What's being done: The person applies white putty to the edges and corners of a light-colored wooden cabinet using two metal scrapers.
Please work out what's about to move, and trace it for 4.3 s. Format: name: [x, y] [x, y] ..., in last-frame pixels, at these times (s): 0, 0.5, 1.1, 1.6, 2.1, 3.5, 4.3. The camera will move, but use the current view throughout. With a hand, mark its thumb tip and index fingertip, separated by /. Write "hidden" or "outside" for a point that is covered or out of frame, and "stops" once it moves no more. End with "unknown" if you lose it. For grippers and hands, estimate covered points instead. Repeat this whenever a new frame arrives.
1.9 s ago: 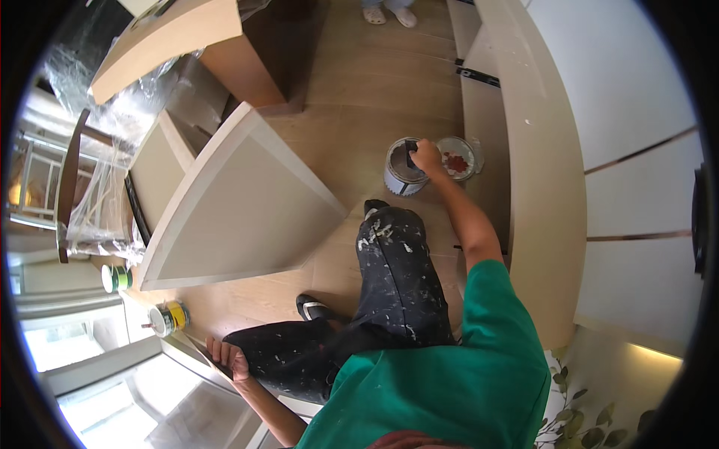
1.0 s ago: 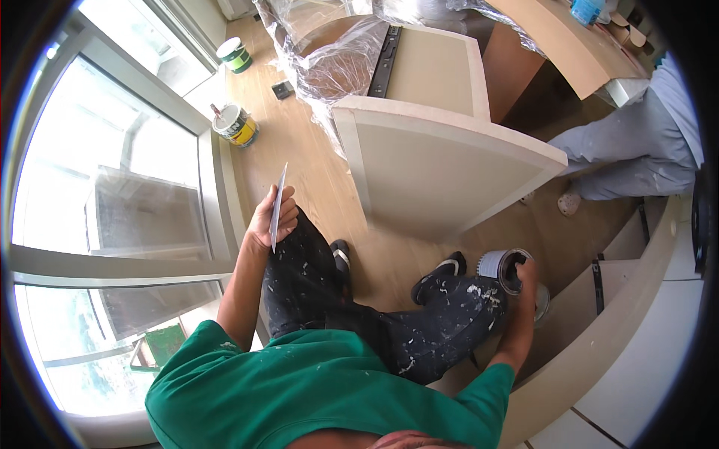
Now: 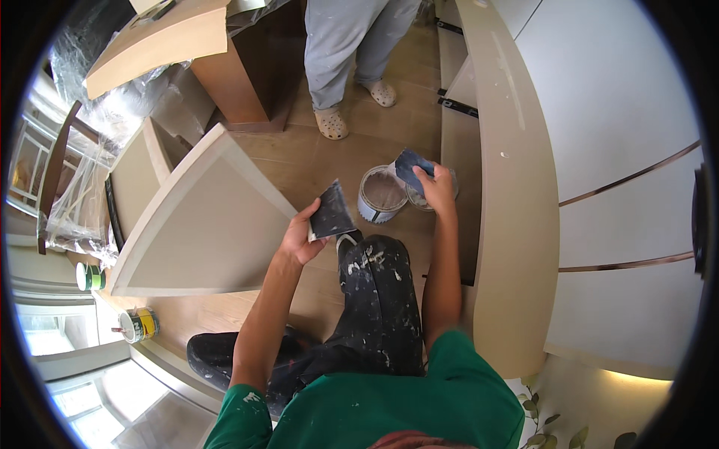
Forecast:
blue steel scraper blade: [331, 213] [358, 184] [247, 257] [129, 270] [107, 249] [121, 270] [110, 267]
dark putty-stained scraper blade: [411, 169] [395, 183] [326, 241] [196, 195] [214, 128] [171, 301] [154, 294]
left hand: [316, 200]/[326, 202] [351, 156]/[362, 165] [215, 215]/[241, 214] [90, 258]/[109, 233] [82, 261]/[90, 234] [95, 266]/[109, 252] [83, 269]/[93, 252]
right hand: [415, 168]/[419, 170] [410, 198]/[400, 181] [393, 252]/[335, 267] [224, 184]/[145, 187] [245, 88]/[225, 85] [168, 307]/[170, 290] [162, 303]/[159, 288]

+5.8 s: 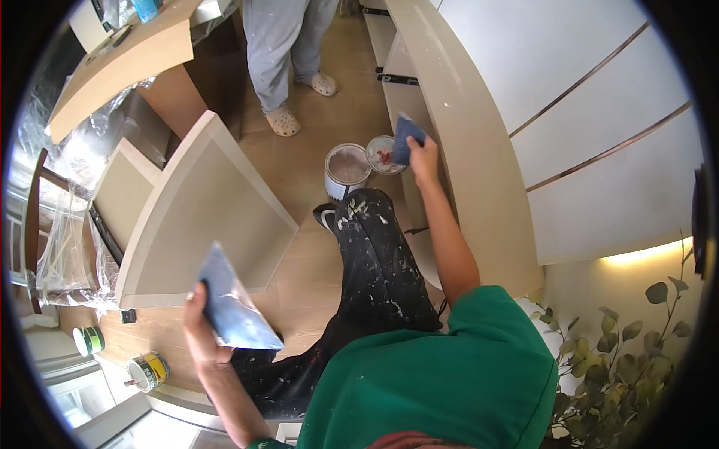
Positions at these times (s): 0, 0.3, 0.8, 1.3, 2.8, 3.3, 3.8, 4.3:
blue steel scraper blade: [234, 305] [273, 303] [270, 301] [268, 296] [172, 337] [170, 343] [178, 342] [133, 340]
dark putty-stained scraper blade: [407, 139] [411, 169] [410, 167] [408, 167] [166, 295] [144, 300] [163, 307] [176, 282]
left hand: [195, 284]/[212, 271] [244, 279]/[261, 272] [240, 277]/[257, 273] [240, 279]/[257, 272] [142, 332]/[158, 319] [135, 338]/[150, 320] [139, 336]/[153, 314] [128, 370]/[128, 344]
right hand: [409, 139]/[409, 131] [410, 166]/[408, 162] [411, 165]/[409, 164] [408, 162]/[407, 157] [202, 292]/[179, 321] [185, 304]/[160, 329] [205, 317]/[180, 344] [179, 266]/[166, 248]

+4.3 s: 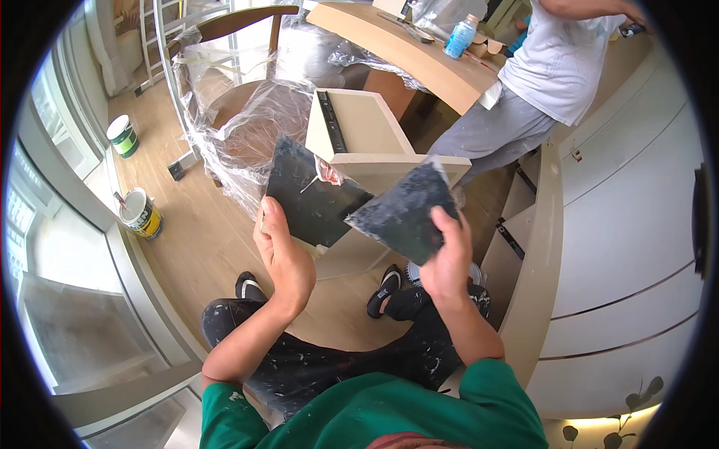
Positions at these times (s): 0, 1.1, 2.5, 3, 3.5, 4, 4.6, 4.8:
blue steel scraper blade: [311, 195] [377, 249] [380, 254] [374, 257] [368, 237] [351, 224] [365, 231] [342, 216]
dark putty-stained scraper blade: [407, 213] [410, 242] [439, 215] [447, 214] [450, 220] [411, 233] [412, 264] [453, 246]
left hand: [266, 200]/[287, 190] [367, 219]/[381, 219] [371, 225]/[383, 230] [360, 221]/[374, 221] [339, 205]/[356, 201] [323, 200]/[334, 199] [341, 204]/[352, 212] [300, 191]/[321, 191]
right hand: [441, 212]/[429, 194] [419, 272]/[400, 268] [465, 247]/[427, 241] [459, 253]/[435, 244] [463, 244]/[453, 227] [403, 268]/[412, 216] [419, 280]/[407, 239] [475, 257]/[466, 219]

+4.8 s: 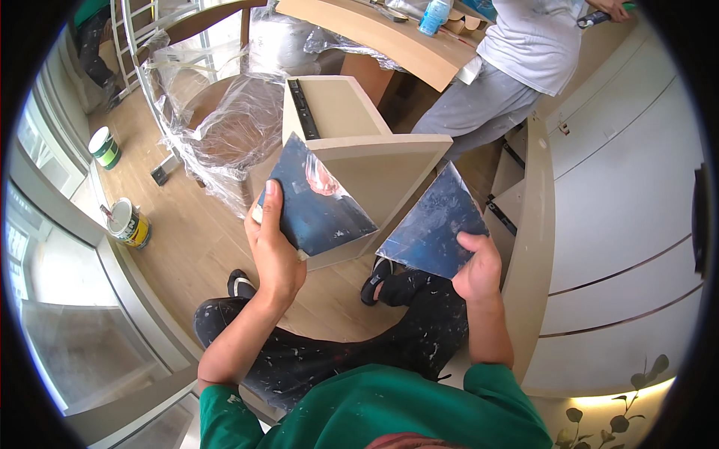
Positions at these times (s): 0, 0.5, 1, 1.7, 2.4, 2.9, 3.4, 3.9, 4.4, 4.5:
blue steel scraper blade: [315, 204] [360, 249] [353, 234] [362, 241] [355, 246] [357, 250] [348, 225] [337, 224] [351, 235] [348, 231]
dark putty-stained scraper blade: [436, 227] [403, 214] [380, 283] [434, 195] [413, 205] [417, 226] [446, 210] [395, 225] [387, 279] [392, 267]
left hand: [269, 183]/[292, 181] [341, 231]/[340, 255] [339, 201]/[358, 207] [353, 212]/[362, 214] [349, 219]/[359, 226] [350, 219]/[362, 224] [320, 198]/[336, 198] [310, 200]/[324, 205] [332, 209]/[342, 222] [323, 204]/[337, 213]
right hand: [459, 237]/[448, 197] [441, 199]/[424, 185] [376, 319]/[373, 323] [442, 236]/[420, 230] [436, 246]/[410, 241] [434, 261]/[417, 258] [451, 231]/[445, 202] [402, 244]/[393, 215] [388, 274]/[379, 242] [401, 263]/[393, 238]

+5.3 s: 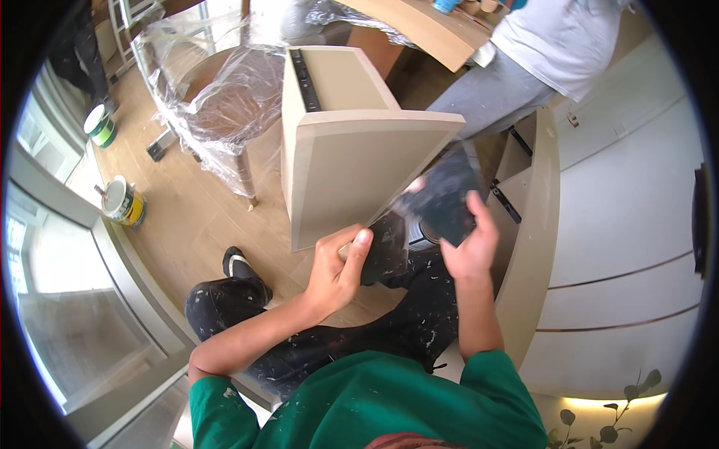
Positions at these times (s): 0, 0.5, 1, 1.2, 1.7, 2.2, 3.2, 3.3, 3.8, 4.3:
blue steel scraper blade: [384, 247] [364, 229] [367, 229] [364, 227] [360, 225] [353, 223] [359, 229] [352, 226] [358, 238] [363, 270]
dark putty-stained scraper blade: [443, 196] [396, 251] [436, 191] [436, 186] [439, 196] [425, 190] [430, 191] [447, 184] [418, 200] [433, 250]
left hand: [358, 226]/[357, 251] [352, 199]/[374, 202] [357, 197]/[370, 204] [353, 194]/[366, 200] [351, 193]/[365, 199] [339, 185]/[355, 191] [339, 186]/[356, 192] [331, 183]/[350, 189] [342, 191]/[359, 195] [358, 236]/[372, 235]
right hand: [476, 196]/[458, 176] [394, 285]/[385, 288] [449, 232]/[422, 226] [450, 233]/[416, 224] [455, 232]/[426, 226] [444, 234]/[413, 228] [444, 240]/[421, 229] [454, 229]/[434, 221] [428, 243]/[412, 242] [429, 281]/[422, 282]

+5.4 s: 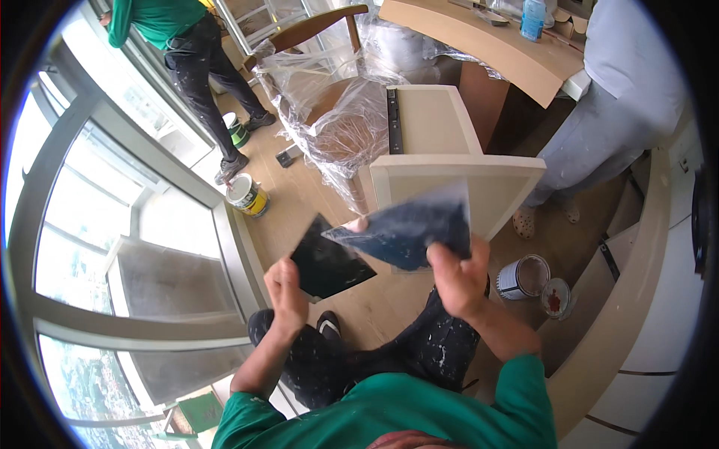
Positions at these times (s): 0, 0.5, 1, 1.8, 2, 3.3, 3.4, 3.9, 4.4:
blue steel scraper blade: [329, 262] [277, 170] [300, 138] [309, 186] [317, 169] [331, 192] [339, 195] [340, 246] [342, 288]
dark putty-stained scraper blade: [410, 228] [278, 190] [331, 189] [303, 235] [327, 244] [420, 193] [421, 195] [376, 273] [383, 292]
left hand: [283, 254]/[302, 241] [269, 162]/[285, 166] [283, 124]/[297, 124] [306, 188]/[306, 182] [296, 147]/[318, 145] [339, 160]/[335, 186] [347, 160]/[340, 189] [347, 213]/[356, 233] [346, 265]/[359, 275]
right hand: [420, 255]/[401, 231] [288, 216]/[264, 199] [327, 229]/[330, 198] [334, 231]/[322, 220] [357, 248]/[354, 226] [404, 212]/[394, 199] [405, 212]/[394, 199] [367, 291]/[362, 274] [376, 312]/[366, 293]

